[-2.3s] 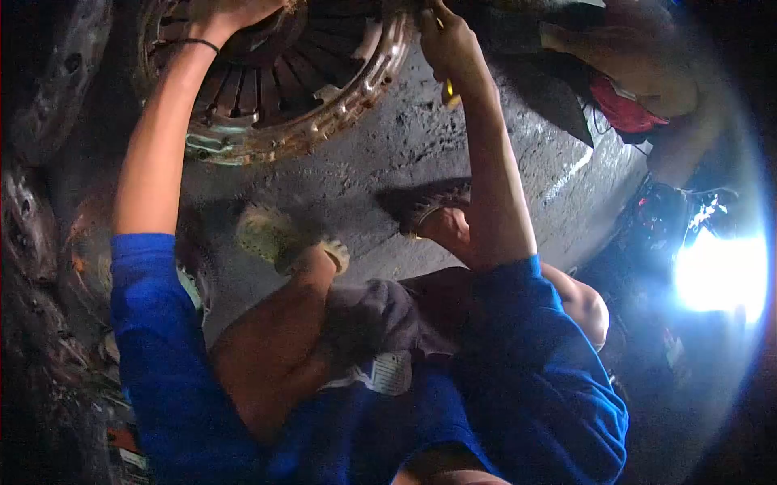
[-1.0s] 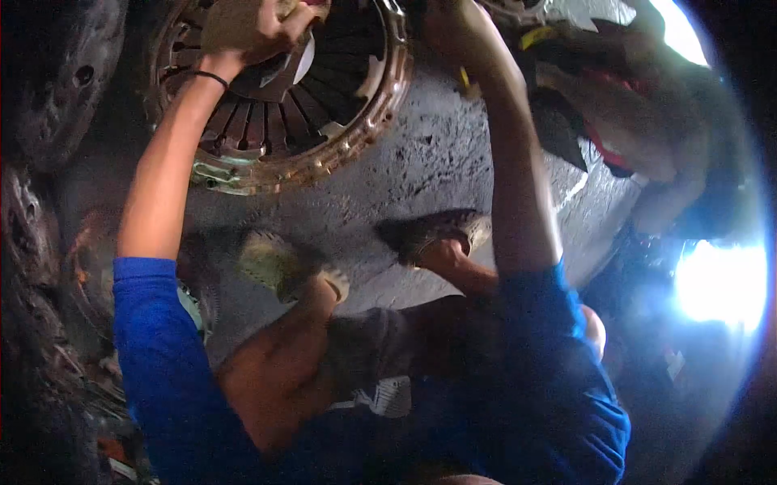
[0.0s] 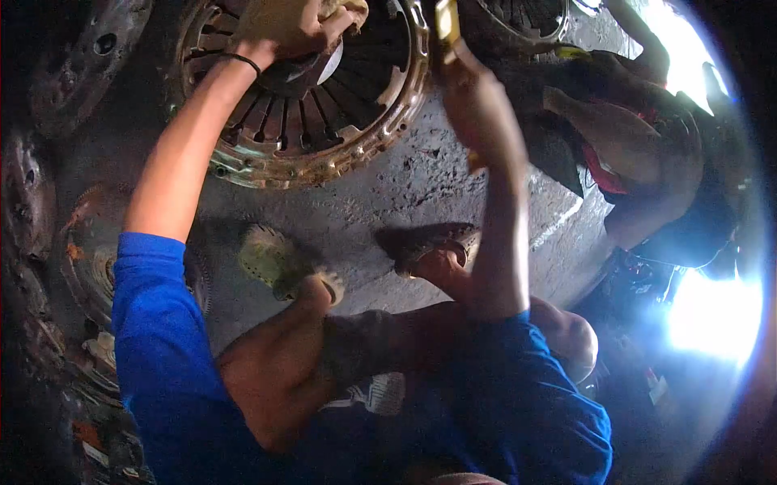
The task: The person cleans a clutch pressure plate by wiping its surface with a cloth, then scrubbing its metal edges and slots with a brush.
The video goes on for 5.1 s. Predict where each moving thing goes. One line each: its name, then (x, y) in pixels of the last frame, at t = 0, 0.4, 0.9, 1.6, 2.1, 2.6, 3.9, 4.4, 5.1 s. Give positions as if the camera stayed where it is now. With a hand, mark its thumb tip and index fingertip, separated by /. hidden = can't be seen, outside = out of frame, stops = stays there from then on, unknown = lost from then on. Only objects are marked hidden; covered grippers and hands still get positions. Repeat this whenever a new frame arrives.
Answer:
yellow-handled wire brush: (456, 67) (460, 91) (437, 126) (475, 96) (462, 101) (403, 152) hidden (410, 121) (399, 156)
right hand: (446, 65)/(447, 38) (443, 103)/(455, 56) (439, 115)/(452, 78) (464, 96)/(472, 68) (455, 105)/(462, 82) (398, 163)/(432, 119) unknown

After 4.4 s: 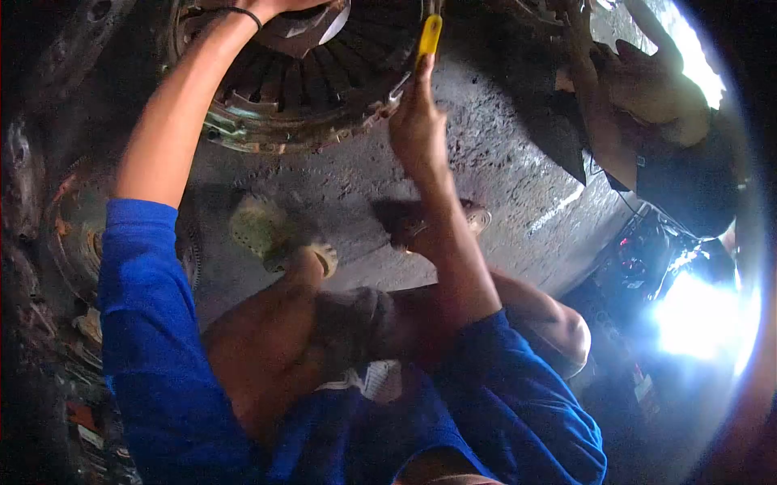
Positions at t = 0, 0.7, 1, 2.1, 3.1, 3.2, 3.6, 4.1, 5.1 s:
yellow-handled wire brush: (418, 87) (404, 122) (430, 125) (436, 104) (419, 98) (434, 94) (450, 89) (433, 142) (419, 137)
right hand: (414, 90)/(439, 52) (400, 122)/(426, 88) (417, 117)/(445, 89) (420, 105)/(453, 82) (415, 96)/(439, 73) (432, 97)/(452, 77) (444, 85)/(463, 76) (427, 127)/(450, 103) (414, 134)/(432, 112)

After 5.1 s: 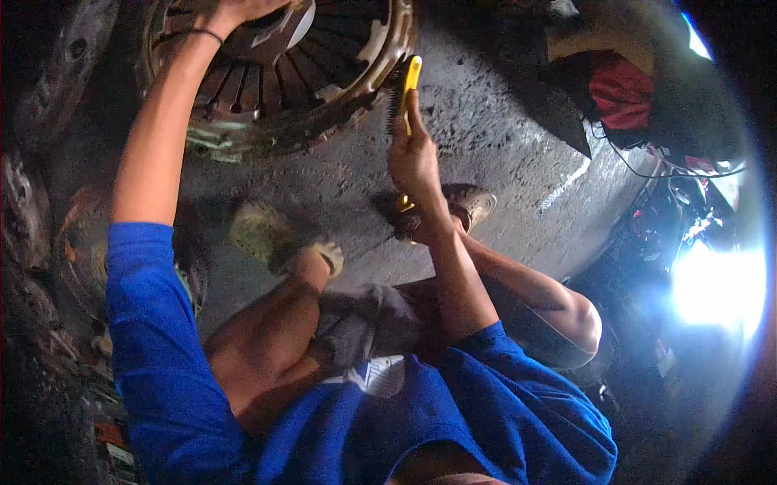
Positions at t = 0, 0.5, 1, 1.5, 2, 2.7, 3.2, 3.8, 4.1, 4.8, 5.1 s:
yellow-handled wire brush: (406, 125) (408, 153) (382, 139) (368, 159) (374, 142) (392, 127) (397, 143) (413, 91) (415, 130) (428, 99) (396, 128)
tan cloth: hidden hidden (296, 2) outside outside stops
right hand: (398, 122)/(416, 98) (402, 142)/(415, 114) (380, 137)/(399, 108) (360, 157)/(388, 131) (361, 149)/(393, 123) (386, 123)/(416, 96) (393, 137)/(422, 112) (411, 72)/(429, 55) (412, 113)/(434, 90) (427, 84)/(440, 68) (397, 111)/(409, 93)

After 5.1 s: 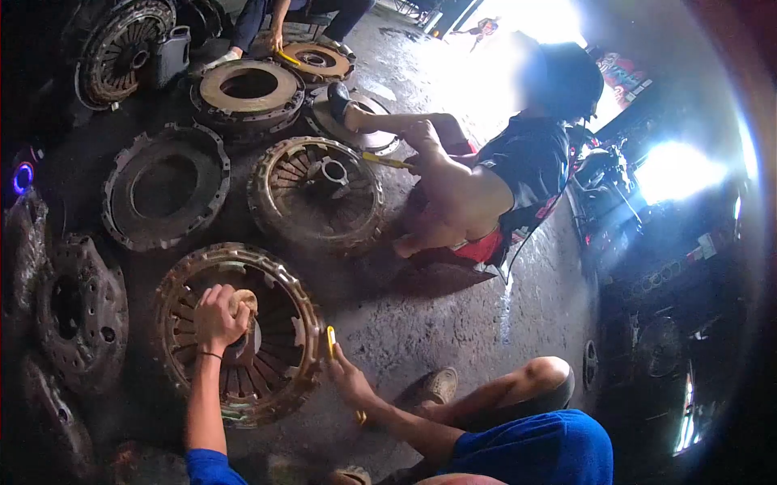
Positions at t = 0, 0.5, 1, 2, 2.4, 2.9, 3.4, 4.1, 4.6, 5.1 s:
yellow-handled wire brush: (340, 372) (341, 368) (341, 372) (353, 376) (349, 378) (346, 380) (348, 378) (362, 380) (353, 386) (331, 354)
right hand: (333, 363)/(336, 348) (333, 358)/(340, 342) (330, 362)/(338, 345) (345, 381)/(347, 357) (343, 386)/(346, 358) (341, 390)/(344, 359) (345, 390)/(344, 356) (357, 382)/(356, 361) (348, 382)/(348, 360) (326, 359)/(327, 335)

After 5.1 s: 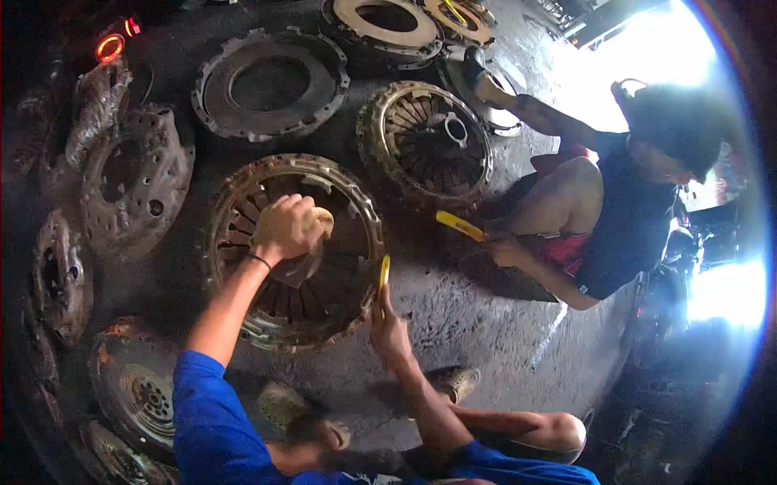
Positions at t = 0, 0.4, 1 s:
yellow-handled wire brush: (384, 308) (383, 310) (378, 281)
right hand: (377, 311)/(388, 287) (376, 327)/(388, 290) (378, 295)/(382, 258)

